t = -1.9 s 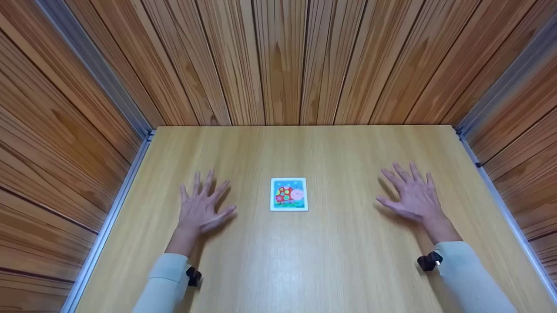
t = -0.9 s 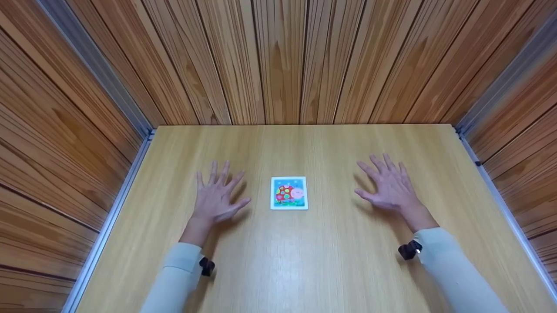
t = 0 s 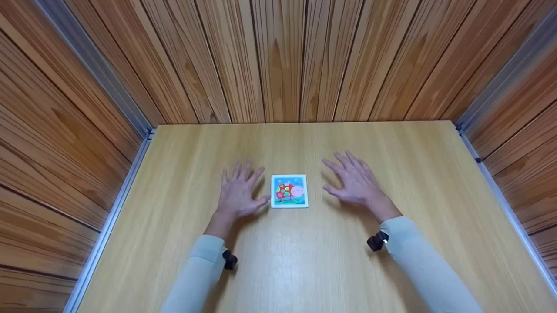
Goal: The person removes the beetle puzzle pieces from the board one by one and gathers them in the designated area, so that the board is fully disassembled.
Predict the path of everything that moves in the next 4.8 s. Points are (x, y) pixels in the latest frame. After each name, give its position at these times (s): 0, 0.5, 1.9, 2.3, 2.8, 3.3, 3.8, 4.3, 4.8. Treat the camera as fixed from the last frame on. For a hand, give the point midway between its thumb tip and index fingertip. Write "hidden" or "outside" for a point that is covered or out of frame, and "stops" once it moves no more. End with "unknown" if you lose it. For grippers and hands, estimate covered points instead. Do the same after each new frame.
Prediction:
left hand: (271, 182) (285, 184) (295, 186) (296, 186) (297, 188) stops
right hand: (328, 174) (314, 173) (303, 179) (304, 182) (305, 185) stops

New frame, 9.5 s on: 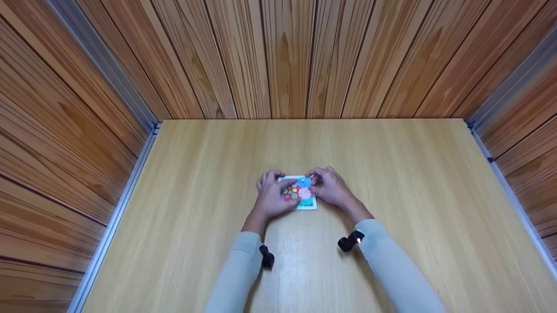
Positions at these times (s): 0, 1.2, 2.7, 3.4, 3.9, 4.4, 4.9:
blue puzzle piece: (306, 182) (314, 176) (357, 166) (369, 168) (369, 172) stops
right hand: (312, 183) (320, 176) (363, 167) (375, 169) stops

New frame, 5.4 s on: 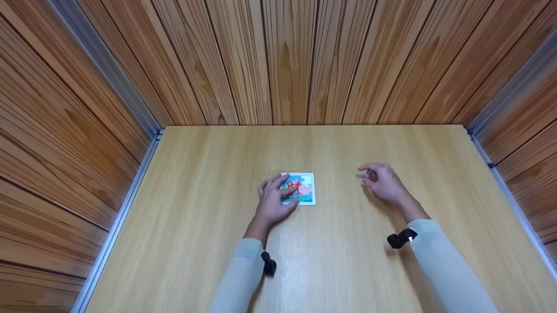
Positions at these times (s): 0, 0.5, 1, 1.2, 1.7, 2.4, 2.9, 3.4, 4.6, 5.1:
right hand: (364, 176) (349, 179) (334, 179) (329, 180) (319, 183) (312, 190) stops

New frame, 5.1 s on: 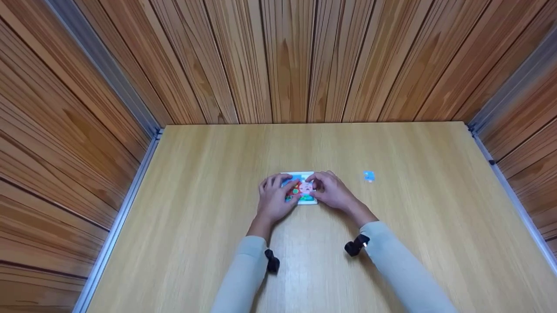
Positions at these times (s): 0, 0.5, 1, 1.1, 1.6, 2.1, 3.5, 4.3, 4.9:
pink puzzle piece: (307, 186) (307, 186) (307, 186) (307, 185) (311, 183) (318, 178) (354, 175) (372, 178) (371, 187)
right hand: (313, 188) (313, 188) (313, 187) (313, 187) (318, 184) (324, 180) (360, 175) (377, 179) (376, 189)

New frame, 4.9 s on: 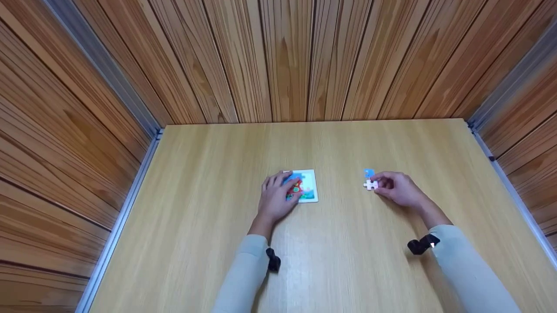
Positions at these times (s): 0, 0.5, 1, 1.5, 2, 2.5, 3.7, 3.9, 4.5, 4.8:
right hand: (376, 187) (378, 188) (380, 189) (380, 188) (380, 186) (371, 186) (333, 188) (329, 188) (319, 186) (315, 186)

